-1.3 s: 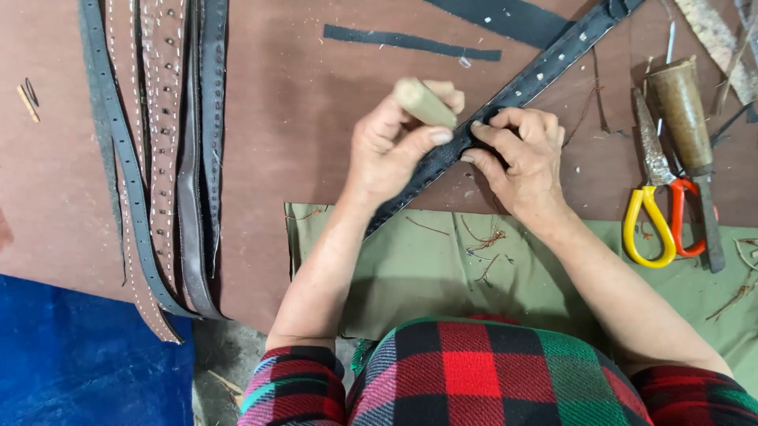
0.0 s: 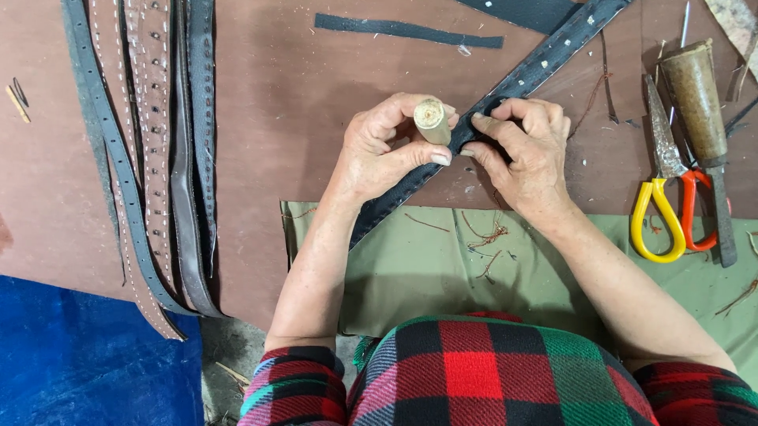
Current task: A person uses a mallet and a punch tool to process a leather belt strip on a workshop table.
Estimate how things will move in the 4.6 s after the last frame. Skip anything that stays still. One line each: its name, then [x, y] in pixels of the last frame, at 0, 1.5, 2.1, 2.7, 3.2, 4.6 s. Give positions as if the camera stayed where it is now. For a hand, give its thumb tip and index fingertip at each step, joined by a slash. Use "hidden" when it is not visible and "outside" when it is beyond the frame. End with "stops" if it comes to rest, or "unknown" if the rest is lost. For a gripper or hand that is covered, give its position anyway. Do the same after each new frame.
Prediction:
awl punch with pale wooden handle: [435, 124] [454, 150] [447, 172] [446, 165] [448, 164] [408, 151]
wooden-handled chisel mallet: [703, 130] [578, 162] [461, 182] [584, 192] [523, 153] [476, 108]
black leather belt strip with white marks: [486, 112] [473, 188] [473, 188] [473, 188] [473, 188] [465, 133]
left hand: [455, 157]/[449, 109] [468, 183]/[439, 161] [464, 194]/[435, 176] [461, 186]/[438, 168] [460, 185]/[441, 161] [438, 175]/[413, 144]
right hand: [465, 145]/[474, 120] [592, 214]/[646, 141] [495, 206]/[491, 151] [563, 267]/[640, 216] [509, 184]/[527, 122] [454, 164]/[456, 141]

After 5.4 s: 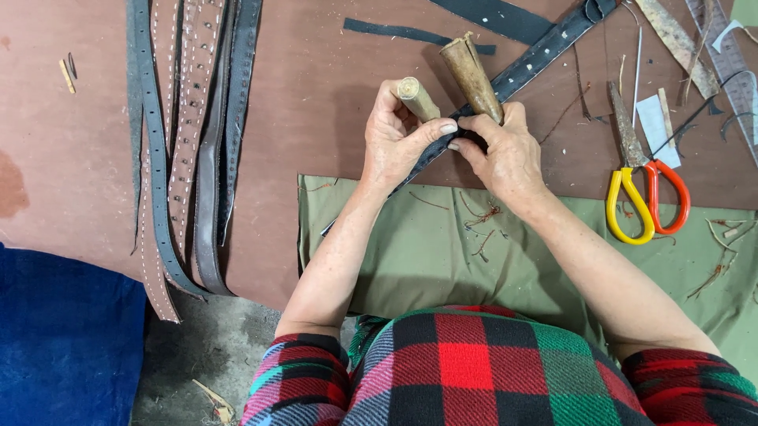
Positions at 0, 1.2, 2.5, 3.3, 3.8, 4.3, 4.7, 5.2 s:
awl punch with pale wooden handle: [422, 103] [436, 117] [412, 98] [423, 103] [427, 106] [444, 120] [452, 127] [444, 116]
wooden-handled chisel mallet: [478, 91] [429, 92] [475, 92] [476, 92] [476, 92] [554, 59] [440, 98] [469, 90]
left hand: [458, 125]/[425, 100] [459, 136]/[440, 130] [438, 120]/[423, 101] [445, 127]/[434, 90] [447, 129]/[438, 96] [452, 137]/[445, 121] [450, 136]/[451, 124] [458, 138]/[452, 106]
right hand: [458, 143]/[460, 122] [474, 136]/[460, 75] [453, 151]/[459, 121] [454, 152]/[459, 119] [454, 152]/[459, 120] [527, 141]/[534, 69] [500, 138]/[477, 88] [461, 143]/[458, 116]

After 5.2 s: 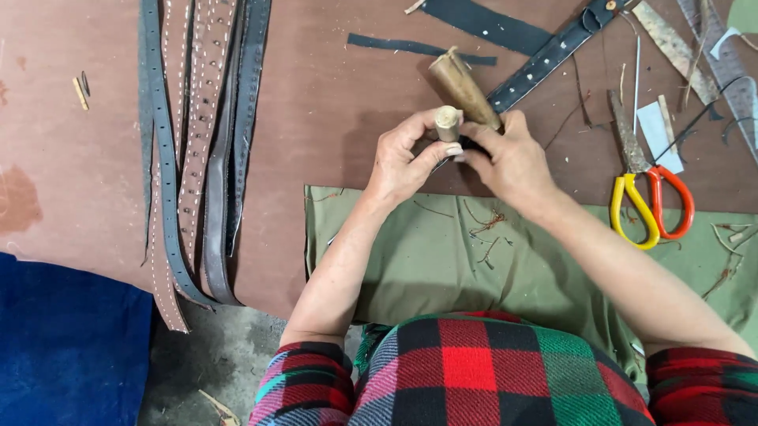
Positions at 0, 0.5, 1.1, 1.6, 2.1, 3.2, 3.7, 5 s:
awl punch with pale wooden handle: [448, 127] [424, 117] [429, 112] [434, 115] [451, 127] [452, 125] [446, 121] [521, 172]
wooden-handled chisel mallet: [471, 101] [474, 97] [473, 98] [474, 98] [472, 91] outside outside hidden
black leather belt strip with white marks: [467, 133] [459, 131] [458, 133] [459, 134] [473, 126] [473, 126] [473, 126] [483, 124]
left hand: [462, 148]/[455, 117] [449, 138]/[432, 107] [445, 133]/[441, 111] [451, 136]/[445, 104] [458, 144]/[456, 116] [461, 140]/[459, 125] [459, 137]/[455, 118] [448, 155]/[451, 140]
right hand: [464, 152]/[462, 126] [460, 155]/[459, 127] [459, 155]/[462, 127] [460, 153]/[460, 127] [490, 131]/[488, 85] [749, 173]/outside [662, 173]/[670, 162] [534, 178]/[530, 166]

